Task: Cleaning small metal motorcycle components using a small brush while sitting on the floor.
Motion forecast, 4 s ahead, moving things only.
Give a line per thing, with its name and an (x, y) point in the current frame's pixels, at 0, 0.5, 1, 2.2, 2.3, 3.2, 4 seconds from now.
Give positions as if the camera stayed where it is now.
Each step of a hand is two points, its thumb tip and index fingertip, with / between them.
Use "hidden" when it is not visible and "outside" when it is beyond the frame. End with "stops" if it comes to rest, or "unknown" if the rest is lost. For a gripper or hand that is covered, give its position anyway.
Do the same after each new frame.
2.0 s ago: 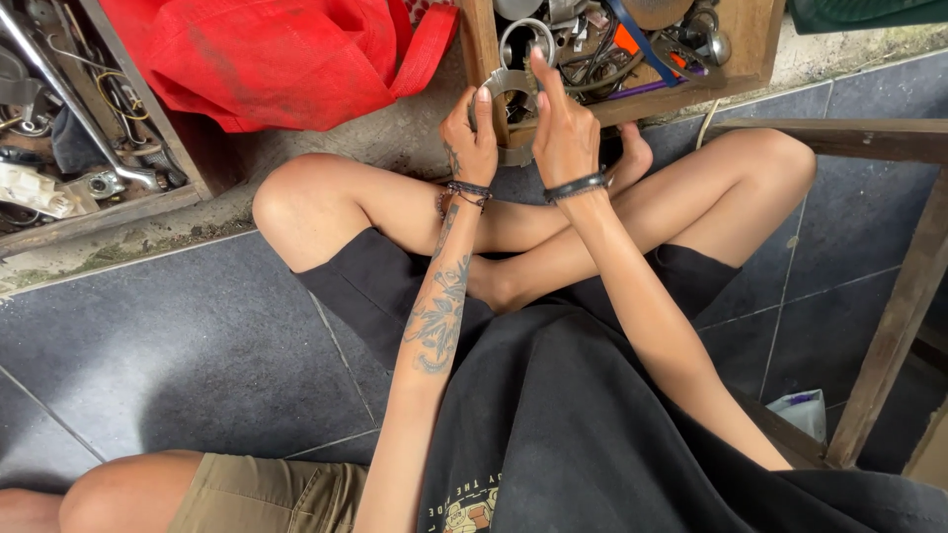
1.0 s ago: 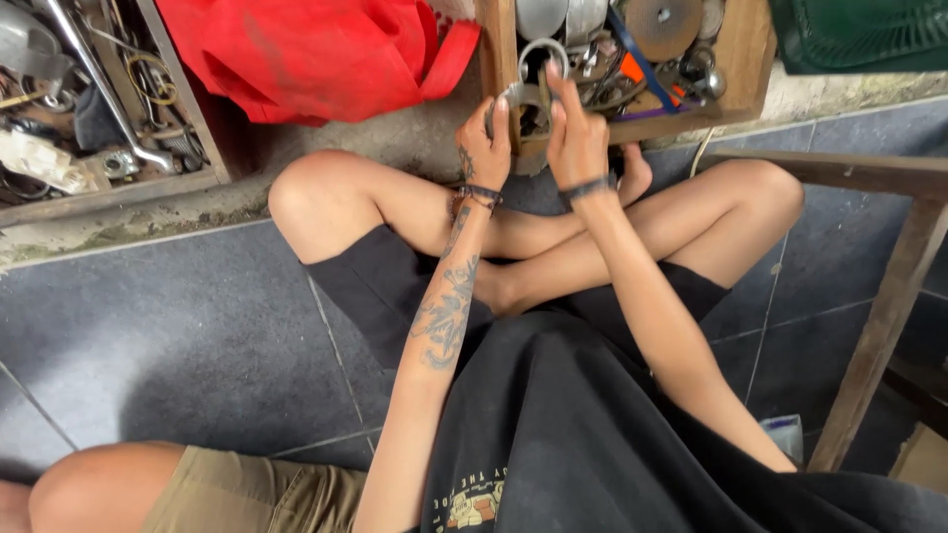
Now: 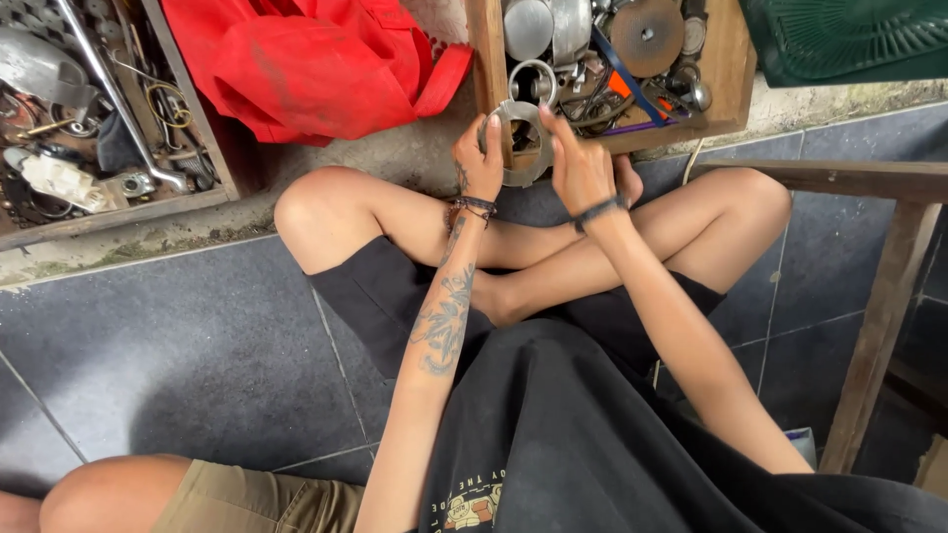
small black-handled wire brush: hidden hidden hidden (521, 106) (518, 100) hidden (509, 126)
right hand: (559, 140)/(540, 107) (558, 121)/(538, 88) (544, 122)/(514, 105) (531, 121)/(525, 68) (528, 114)/(523, 63) (521, 118)/(509, 71) (525, 139)/(511, 93)

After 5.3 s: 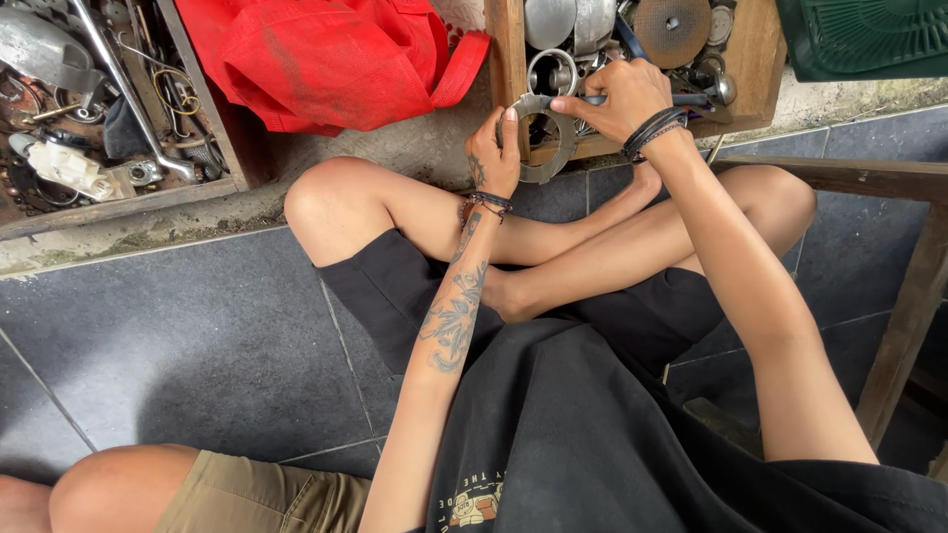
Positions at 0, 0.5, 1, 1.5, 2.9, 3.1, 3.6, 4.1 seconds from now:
small black-handled wire brush: (604, 101) (593, 108) (589, 119) (576, 105) (595, 130) (596, 132) (598, 137) (600, 142)
left hand: (512, 112)/(510, 132) (511, 113)/(510, 133) (510, 114)/(509, 133) (512, 112)/(511, 111) (514, 114)/(510, 134) (514, 113)/(511, 131) (511, 113)/(509, 111) (511, 113)/(505, 105)
right hand: (554, 97)/(605, 110) (547, 107)/(591, 129) (549, 112)/(605, 141) (547, 91)/(586, 139) (562, 117)/(602, 153) (542, 92)/(584, 127) (562, 109)/(598, 161) (572, 129)/(609, 170)

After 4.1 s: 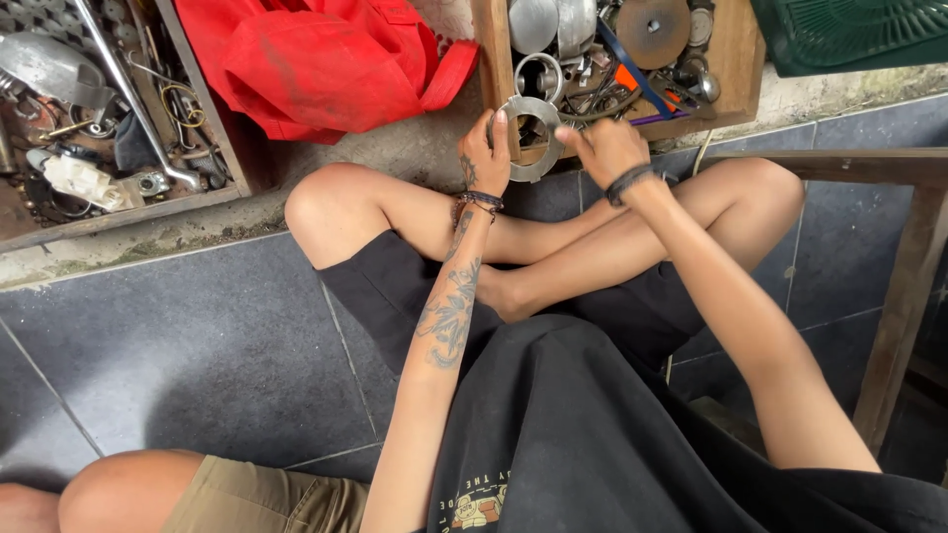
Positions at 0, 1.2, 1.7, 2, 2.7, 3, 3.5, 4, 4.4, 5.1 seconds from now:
small black-handled wire brush: (587, 138) (587, 79) (597, 50) (592, 56) (587, 61) (596, 97) (590, 125) (580, 141) (557, 167) (592, 188)
left hand: (500, 114)/(495, 108) (498, 112)/(495, 134) (497, 112)/(496, 130) (496, 111)/(497, 130) (486, 110)/(494, 130) (486, 114)/(493, 131) (482, 117)/(490, 137) (473, 113)/(490, 139) (482, 114)/(493, 141) (487, 115)/(492, 129)
right hand: (559, 126)/(597, 165) (545, 109)/(597, 105) (530, 107)/(570, 87) (521, 114)/(563, 90) (510, 110)/(556, 98) (523, 120)/(574, 113) (578, 120)/(578, 88) (576, 139)/(579, 112) (551, 164)/(549, 135) (550, 164)/(553, 129)

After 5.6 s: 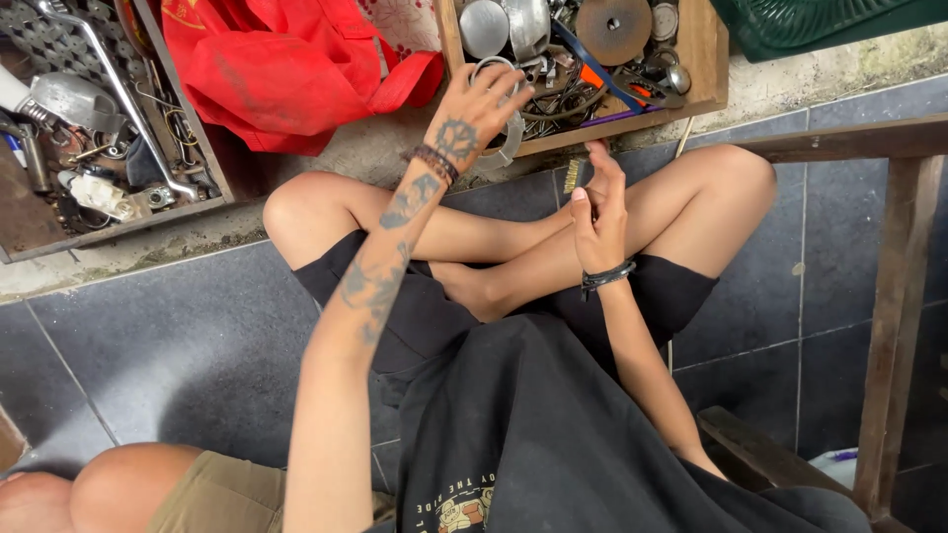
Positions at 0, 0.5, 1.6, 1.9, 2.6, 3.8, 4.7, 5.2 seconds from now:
flat gray metal ring plate: (495, 130) (491, 126) (476, 151) stops
small black-handled wire brush: (579, 200) (603, 217) (499, 137) (506, 162) (505, 166) (504, 195) (512, 147) (509, 150)
left hand: (501, 104)/(525, 83) (477, 101)/(468, 97) (462, 161)/(455, 158) (460, 154)/(451, 156) (449, 134)/(441, 134) (451, 131)/(445, 135) (450, 133)/(451, 141) (449, 129)/(452, 145)
right hand: (580, 191)/(593, 158) (606, 215)/(621, 183) (504, 145)/(494, 113) (507, 157)/(497, 125) (503, 161)/(494, 126) (503, 182)/(502, 148) (518, 149)/(498, 120) (510, 147)/(490, 128)

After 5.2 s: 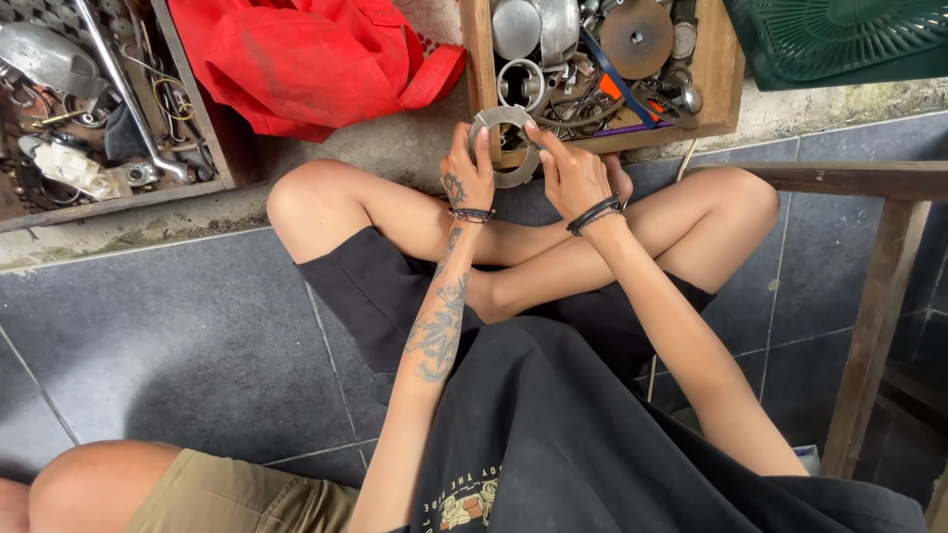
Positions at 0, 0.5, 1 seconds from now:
small black-handled wire brush: (542, 152) (545, 163) (541, 176)
right hand: (544, 150)/(524, 128) (553, 160)/(534, 142) (546, 173)/(529, 146)

